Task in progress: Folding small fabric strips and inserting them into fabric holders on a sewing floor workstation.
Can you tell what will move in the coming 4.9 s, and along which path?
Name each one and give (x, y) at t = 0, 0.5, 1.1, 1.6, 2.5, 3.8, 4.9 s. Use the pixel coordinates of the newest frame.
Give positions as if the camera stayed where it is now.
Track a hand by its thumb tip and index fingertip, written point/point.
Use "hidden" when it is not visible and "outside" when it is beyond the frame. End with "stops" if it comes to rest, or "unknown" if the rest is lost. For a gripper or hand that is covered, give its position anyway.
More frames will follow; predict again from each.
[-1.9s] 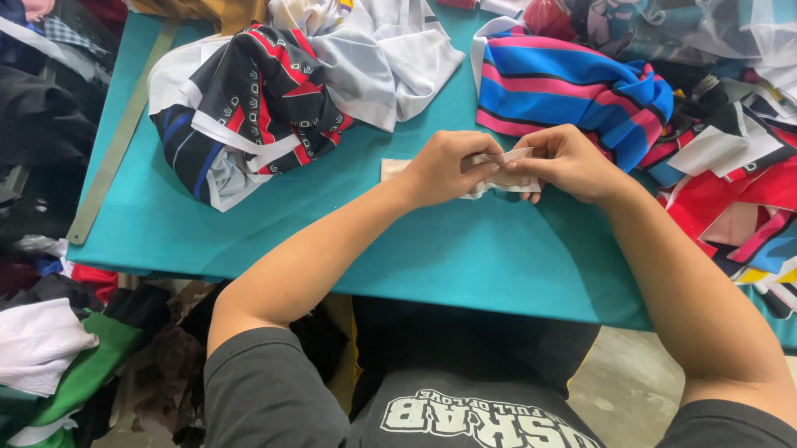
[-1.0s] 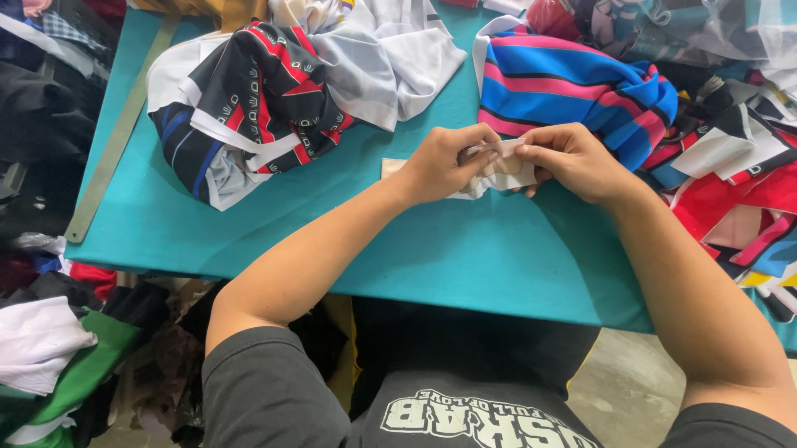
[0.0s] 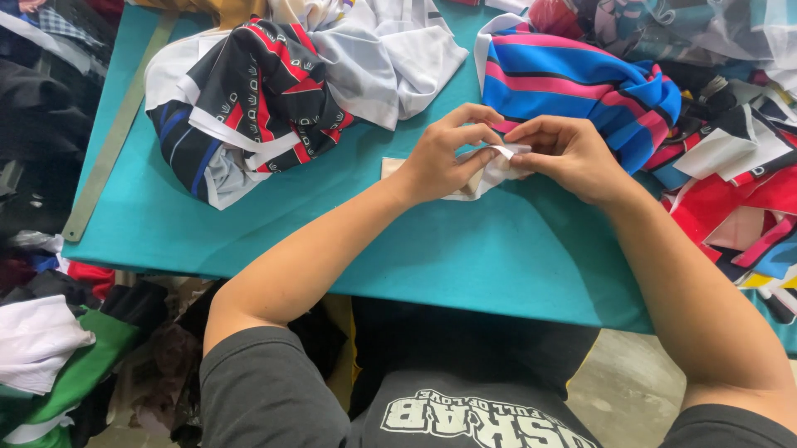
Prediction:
left hand: (494, 148)/(499, 148) (487, 159)/(503, 156) (496, 149)/(504, 147) (492, 140)/(498, 142) (498, 151)/(499, 144) (496, 148)/(494, 148) (495, 135)/(497, 131)
right hand: (507, 162)/(504, 136) (521, 140)/(516, 119) (507, 143)/(508, 129) (511, 144)/(511, 130) (510, 139)/(512, 133) (497, 149)/(502, 142) (501, 151)/(507, 138)

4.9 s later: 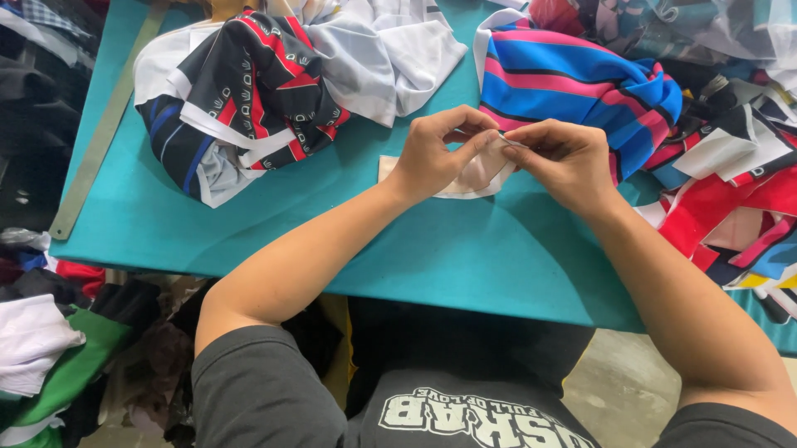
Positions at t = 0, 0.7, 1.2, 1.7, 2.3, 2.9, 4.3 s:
beige and white fabric strip: (472, 179) (474, 186) (474, 186) (474, 187) (508, 172) (543, 154) (531, 140)
left hand: (496, 133)/(497, 129) (503, 156)/(505, 136) (505, 161)/(507, 141) (501, 162)/(504, 146) (503, 167)/(500, 164) (495, 189)/(494, 174) (447, 153)/(465, 158)
right hand: (501, 149)/(507, 135) (497, 167)/(499, 161) (502, 154)/(501, 152) (500, 162)/(501, 158) (552, 136)/(553, 129) (610, 119)/(612, 114) (615, 109)/(619, 109)

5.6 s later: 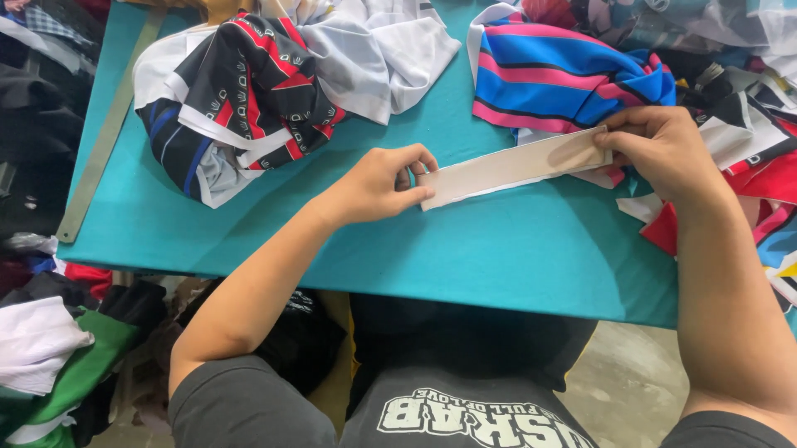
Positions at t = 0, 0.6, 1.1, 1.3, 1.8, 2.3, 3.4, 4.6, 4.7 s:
beige and white fabric strip: (513, 167) (521, 168) (526, 166) (527, 166) (531, 165) (554, 161) (510, 174) (522, 140) (522, 140)
left hand: (431, 196)/(431, 178) (423, 213)/(436, 203) (433, 199)/(428, 205) (431, 195)/(436, 200) (437, 201)/(440, 206) (526, 219)/(558, 160) (453, 194)/(462, 196) (427, 127)/(425, 133) (436, 126)/(426, 136)
right hand: (600, 137)/(590, 135) (603, 137)/(592, 135) (612, 134)/(605, 129) (610, 132)/(603, 128) (614, 128)/(608, 128) (610, 127)/(603, 124) (551, 140)/(545, 136) (610, 131)/(610, 126) (611, 131)/(610, 124)

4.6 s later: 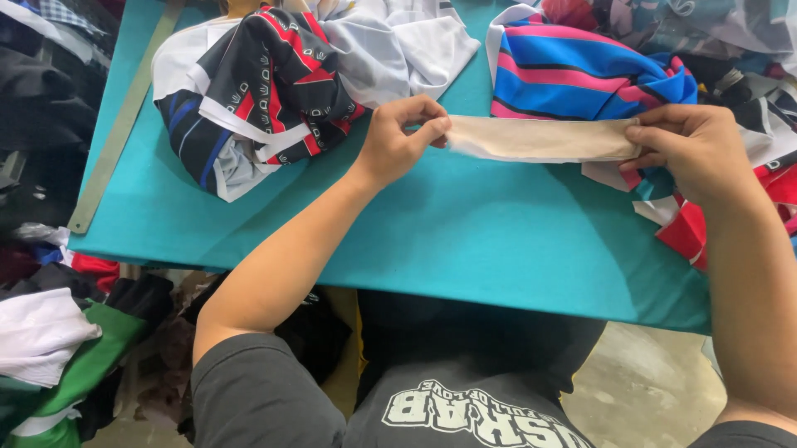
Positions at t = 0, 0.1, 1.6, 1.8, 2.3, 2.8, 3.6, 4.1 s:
beige and white fabric strip: (539, 139) (540, 140) (536, 178) (538, 175) (536, 175) (539, 175) stops
left hand: (447, 124)/(444, 131) (456, 123)/(445, 133) (465, 187)/(458, 166) (457, 179)/(455, 167) (453, 185)/(454, 166) (470, 181)/(455, 161) (453, 185)/(450, 174) (453, 170)/(459, 157)
right hand: (627, 133)/(626, 128) (627, 133)/(625, 126) (604, 155)/(604, 159) (609, 155)/(607, 157) (612, 157)/(606, 158) (614, 155)/(608, 156) stops

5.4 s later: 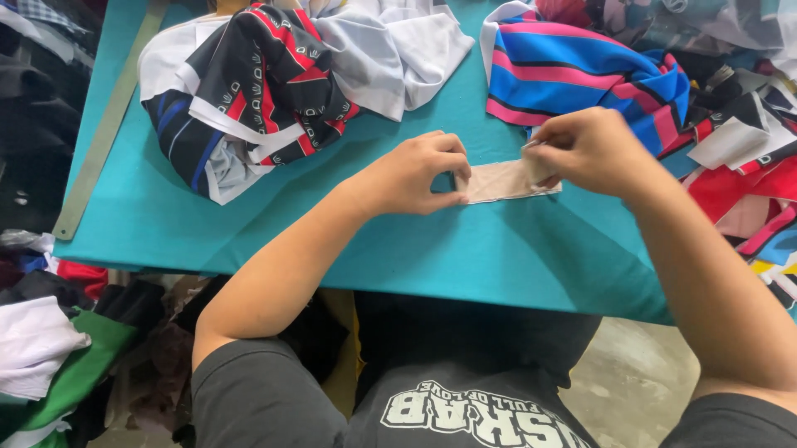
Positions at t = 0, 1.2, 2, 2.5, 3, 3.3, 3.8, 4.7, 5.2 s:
beige and white fabric strip: (511, 179) (490, 180) (498, 178) (492, 182) (497, 179) (498, 181) (494, 164) (538, 177) (517, 194)
left hand: (465, 200)/(464, 186) (452, 189)/(472, 185) (457, 186)/(460, 194) (451, 180)/(457, 184) (482, 180)/(483, 150) (469, 180)/(470, 172) (469, 152)/(470, 133) (538, 168)/(548, 169) (527, 170)/(535, 149)
right hand: (531, 152)/(529, 151) (511, 195)/(502, 184) (582, 146)/(552, 136) (515, 177)/(519, 165) (518, 182)/(513, 160) (515, 177)/(511, 168) (514, 172)/(514, 165) (513, 183)/(509, 173) (520, 170)/(520, 193)

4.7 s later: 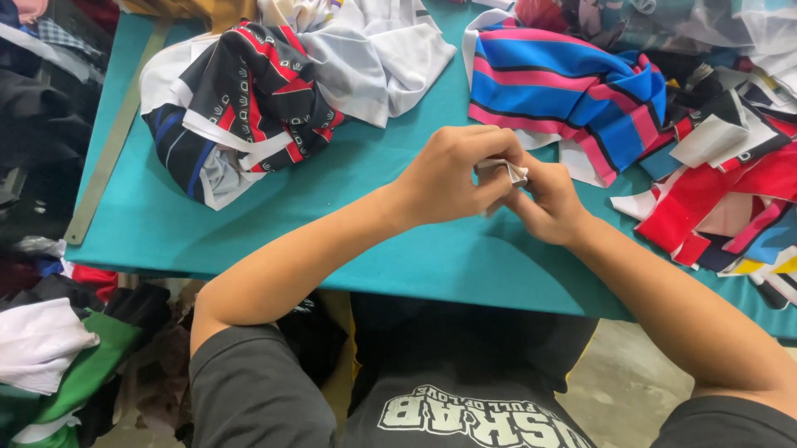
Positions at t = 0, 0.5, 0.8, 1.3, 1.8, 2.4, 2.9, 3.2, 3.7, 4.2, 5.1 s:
beige and white fabric strip: (508, 178) (493, 196) (493, 190) (489, 190) (478, 191) (484, 180) stops
left hand: (505, 169)/(512, 170) (498, 172)/(505, 151) (488, 163)/(497, 137) (487, 159)/(482, 154) (487, 171)/(484, 163) (493, 165)/(492, 159) (483, 163)/(484, 155) (481, 161)/(482, 152) (473, 155)/(484, 160) (479, 168)/(481, 159) (477, 166)/(484, 157)
right hand: (487, 185)/(483, 175) (498, 173)/(499, 195) (497, 170)/(495, 191) (496, 169)/(492, 186) (488, 173)/(484, 169) (503, 157)/(496, 156) (499, 158)/(494, 152) (498, 165)/(494, 154) (502, 162)/(490, 157) (497, 166)/(493, 151) (495, 169)/(491, 159)

